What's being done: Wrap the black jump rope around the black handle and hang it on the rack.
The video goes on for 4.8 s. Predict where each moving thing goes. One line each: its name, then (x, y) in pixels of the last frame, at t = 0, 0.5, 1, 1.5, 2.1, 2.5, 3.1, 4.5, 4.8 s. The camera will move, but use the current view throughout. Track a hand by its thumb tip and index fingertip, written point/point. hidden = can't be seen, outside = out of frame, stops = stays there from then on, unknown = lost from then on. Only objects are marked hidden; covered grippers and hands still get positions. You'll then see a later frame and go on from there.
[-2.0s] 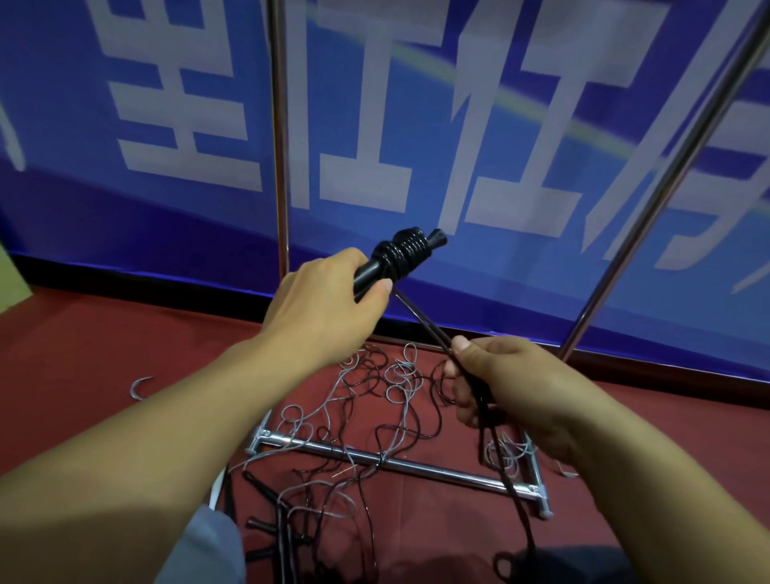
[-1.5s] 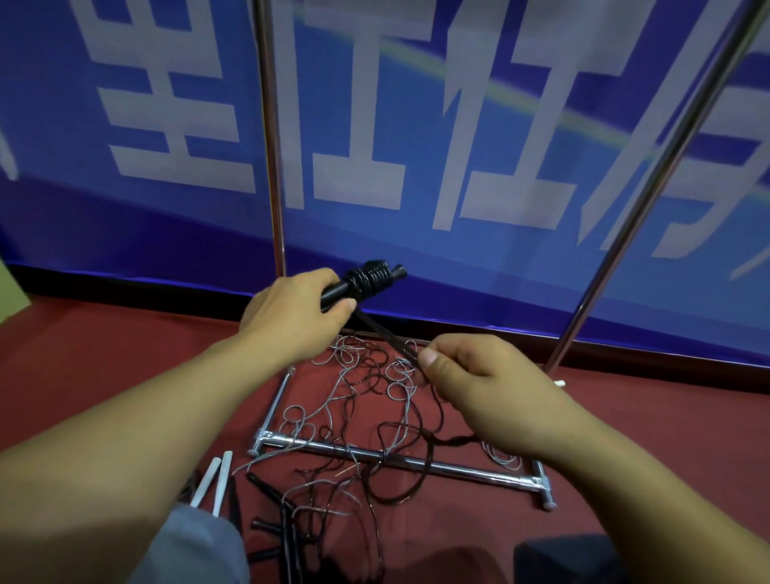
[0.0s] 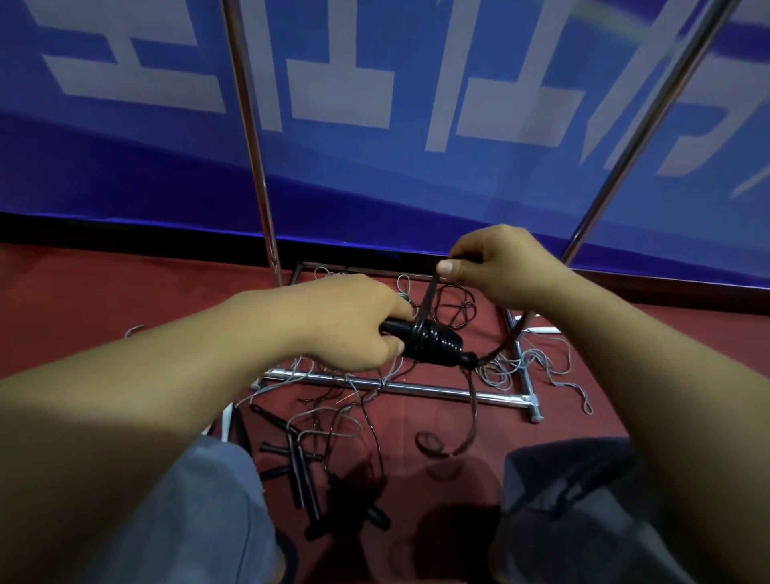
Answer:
black jump rope with black handles: (416, 337) (430, 337) (451, 277) (400, 170) (372, 155) (352, 163) (364, 192) (386, 271) (414, 318)
left hand: (403, 342)/(400, 349) (417, 344)/(415, 345) (433, 302)/(422, 301) (391, 184)/(401, 198) (363, 172)/(376, 187) (348, 169)/(352, 216) (359, 206)/(340, 217) (375, 277)/(361, 277) (399, 311)/(386, 320)
right hand: (437, 263)/(448, 271) (443, 257)/(451, 258) (443, 238)/(455, 240) (440, 222)/(450, 246) (430, 235)/(427, 259) (407, 239)/(414, 259) (415, 260)/(407, 282) (447, 225)/(467, 267) (450, 227)/(470, 261)

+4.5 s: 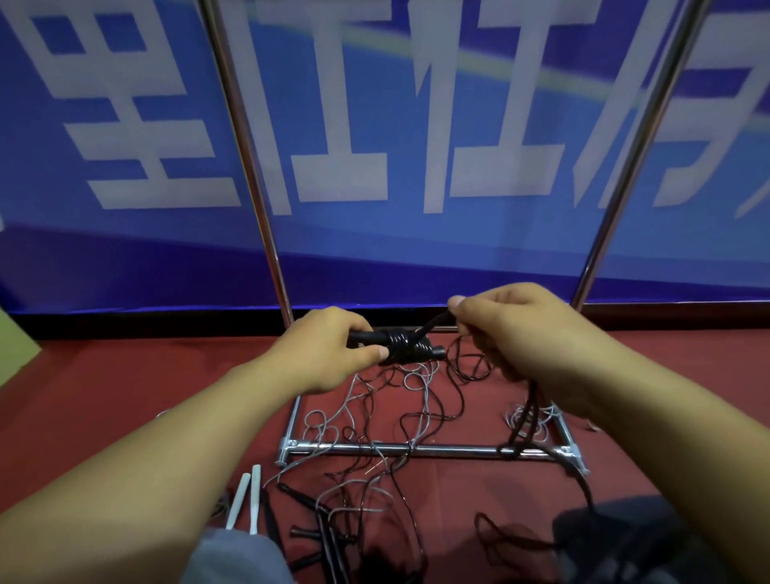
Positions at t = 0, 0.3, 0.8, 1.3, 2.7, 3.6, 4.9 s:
black jump rope with black handles: (395, 346) (428, 389) (456, 417) (469, 400) (373, 262) (351, 269) (352, 291)
left hand: (386, 349)/(373, 350) (413, 381)/(402, 392) (437, 407)/(422, 425) (439, 395)/(430, 411) (355, 269)/(361, 289) (332, 272)/(335, 291) (334, 291)/(326, 306)
right hand: (446, 299)/(470, 339) (450, 300)/(475, 327) (449, 304)/(469, 316) (438, 313)/(464, 319) (415, 334)/(417, 358) (401, 332)/(418, 354) (370, 378)/(429, 396)

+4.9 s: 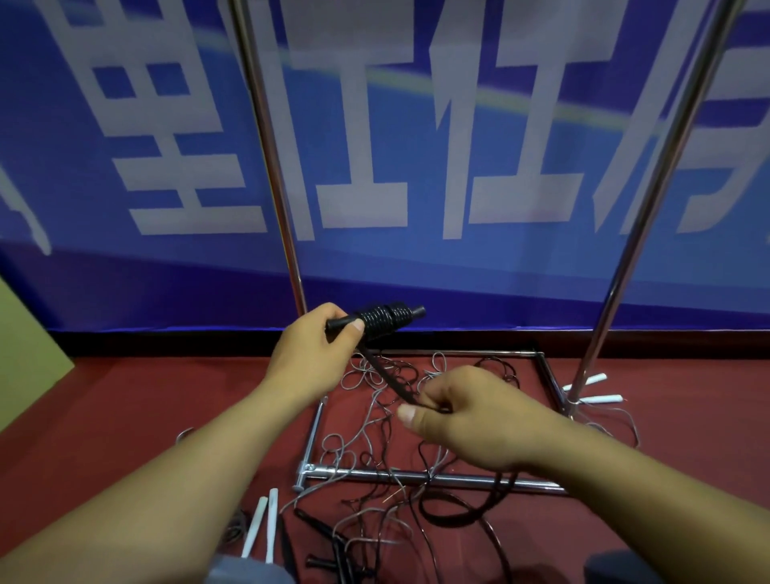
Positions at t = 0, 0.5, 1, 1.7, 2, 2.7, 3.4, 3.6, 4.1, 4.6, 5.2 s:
black jump rope with black handles: (377, 320) (396, 343) (442, 360) (483, 395) (463, 393) (506, 387) (437, 271) (440, 276) (430, 268) (415, 275) (409, 303)
left hand: (358, 318)/(350, 333) (380, 339)/(365, 345) (425, 352)/(411, 363) (461, 374)/(458, 389) (440, 368)/(442, 379) (480, 359)/(470, 376) (400, 276)/(417, 286) (403, 276)/(414, 295) (397, 272)/(411, 290) (383, 267)/(392, 294) (389, 287)/(383, 311)
right hand: (394, 408)/(453, 428) (449, 342)/(444, 385) (476, 315)/(492, 338) (474, 320)/(494, 327) (485, 328)/(503, 333) (476, 321)/(488, 314) (437, 348)/(450, 350) (436, 353)/(448, 354) (453, 328)/(445, 341) (433, 333)/(436, 360) (449, 349)/(458, 372)

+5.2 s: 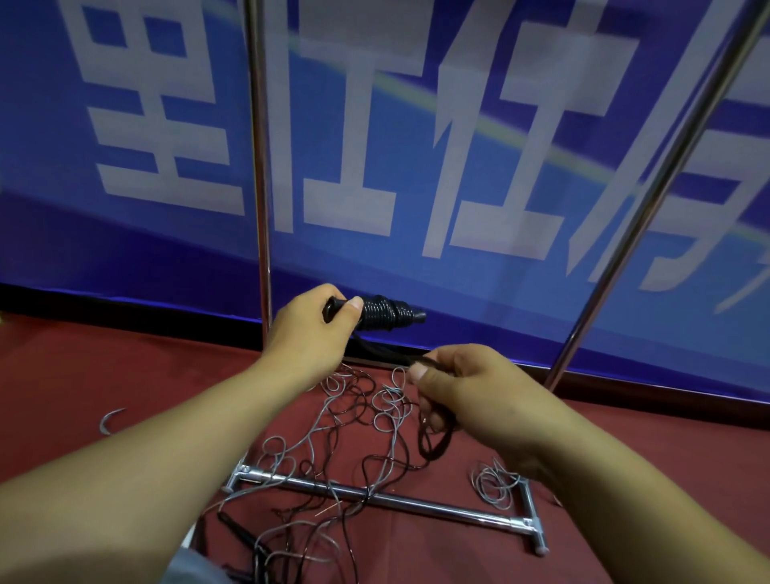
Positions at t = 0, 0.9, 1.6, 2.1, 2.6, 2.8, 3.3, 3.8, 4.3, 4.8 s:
black jump rope with black handles: (375, 313) (407, 389) (443, 407) (475, 392) (432, 302) (409, 301) (378, 322) (377, 341) (379, 339) (385, 350)
left hand: (358, 294)/(347, 317) (394, 353)/(374, 369) (430, 364)/(405, 381) (431, 341)/(417, 368) (382, 286)/(384, 301) (366, 284)/(367, 299) (350, 294)/(348, 322) (362, 306)/(348, 331) (362, 305)/(350, 325) (368, 318)/(356, 333)
right hand: (408, 367)/(412, 393) (437, 329)/(448, 353) (434, 328)/(440, 346) (413, 353)/(418, 357) (386, 337)/(390, 360) (381, 350)/(386, 375) (344, 411)/(378, 417) (369, 393)/(417, 417) (379, 381)/(412, 417) (419, 342)/(418, 367)

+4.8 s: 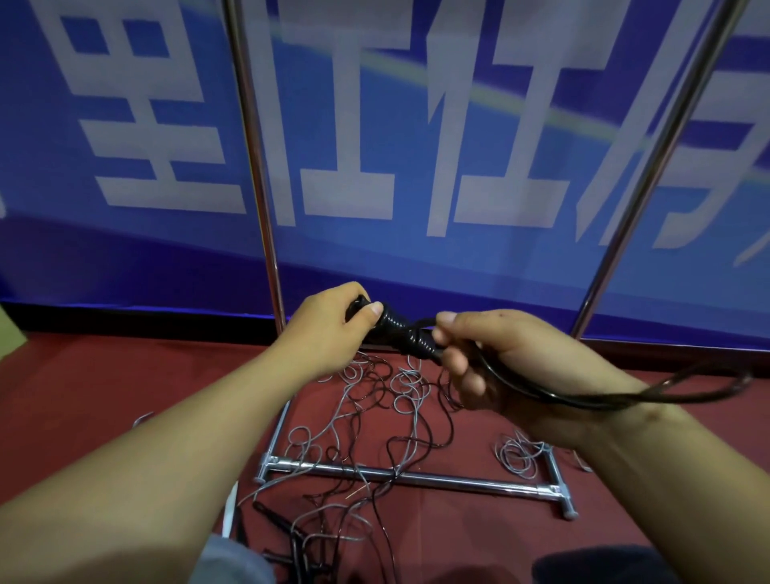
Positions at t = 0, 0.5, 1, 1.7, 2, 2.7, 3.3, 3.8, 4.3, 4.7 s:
black jump rope with black handles: (398, 330) (423, 364) (450, 368) (478, 356) (462, 286) (436, 288) (425, 321) (410, 346) (420, 372) (438, 393)
left hand: (378, 301)/(368, 317) (403, 329)/(392, 345) (422, 329)/(410, 349) (418, 316)/(415, 336) (404, 282)/(427, 285) (389, 277)/(399, 296) (403, 297)/(393, 321) (402, 317)/(384, 332) (408, 342)/(394, 352) (424, 357)/(412, 370)
right hand: (431, 318)/(432, 343) (465, 286)/(447, 301) (467, 285)/(452, 300) (447, 301)/(449, 324) (442, 302)/(446, 333) (398, 345)/(419, 367) (397, 367)/(419, 382) (407, 375)/(435, 391) (441, 364)/(462, 380) (447, 341)/(467, 357)

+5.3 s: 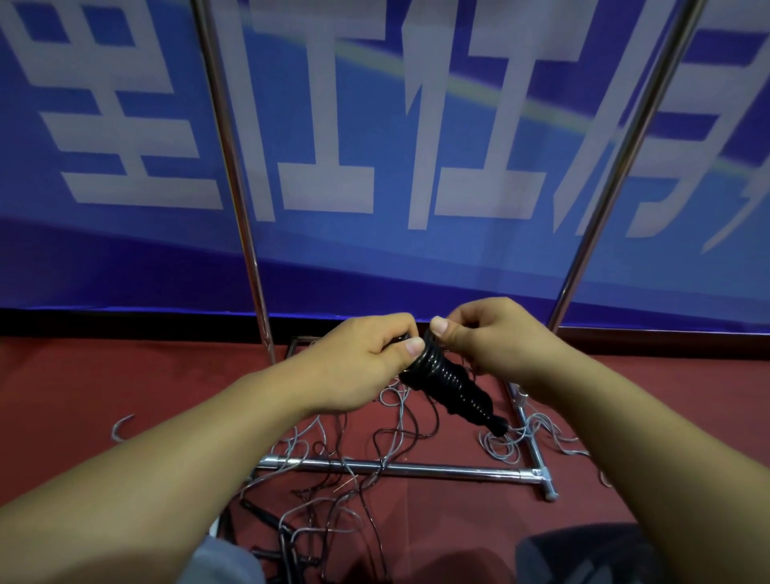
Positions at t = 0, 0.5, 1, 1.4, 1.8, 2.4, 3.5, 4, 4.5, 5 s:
black jump rope with black handles: (446, 382) (435, 344) (408, 291) (368, 307) (374, 301) (374, 314) (377, 314) (385, 312) (382, 324) (367, 327)
left hand: (419, 344)/(409, 363) (403, 286)/(410, 314) (382, 260)/(434, 272) (348, 241)/(400, 271) (408, 239)/(406, 288) (430, 298)/(400, 290) (414, 328)/(393, 293) (416, 318)/(394, 272) (405, 320)/(418, 300) (377, 260)/(405, 306)
right hand: (427, 319)/(445, 346) (424, 277)/(429, 316) (432, 240)/(435, 276) (384, 250)/(389, 287) (400, 257)/(419, 290) (417, 285)/(432, 286) (420, 276)/(441, 292) (422, 281)/(436, 288) (411, 287)/(433, 293) (389, 291)/(386, 296)

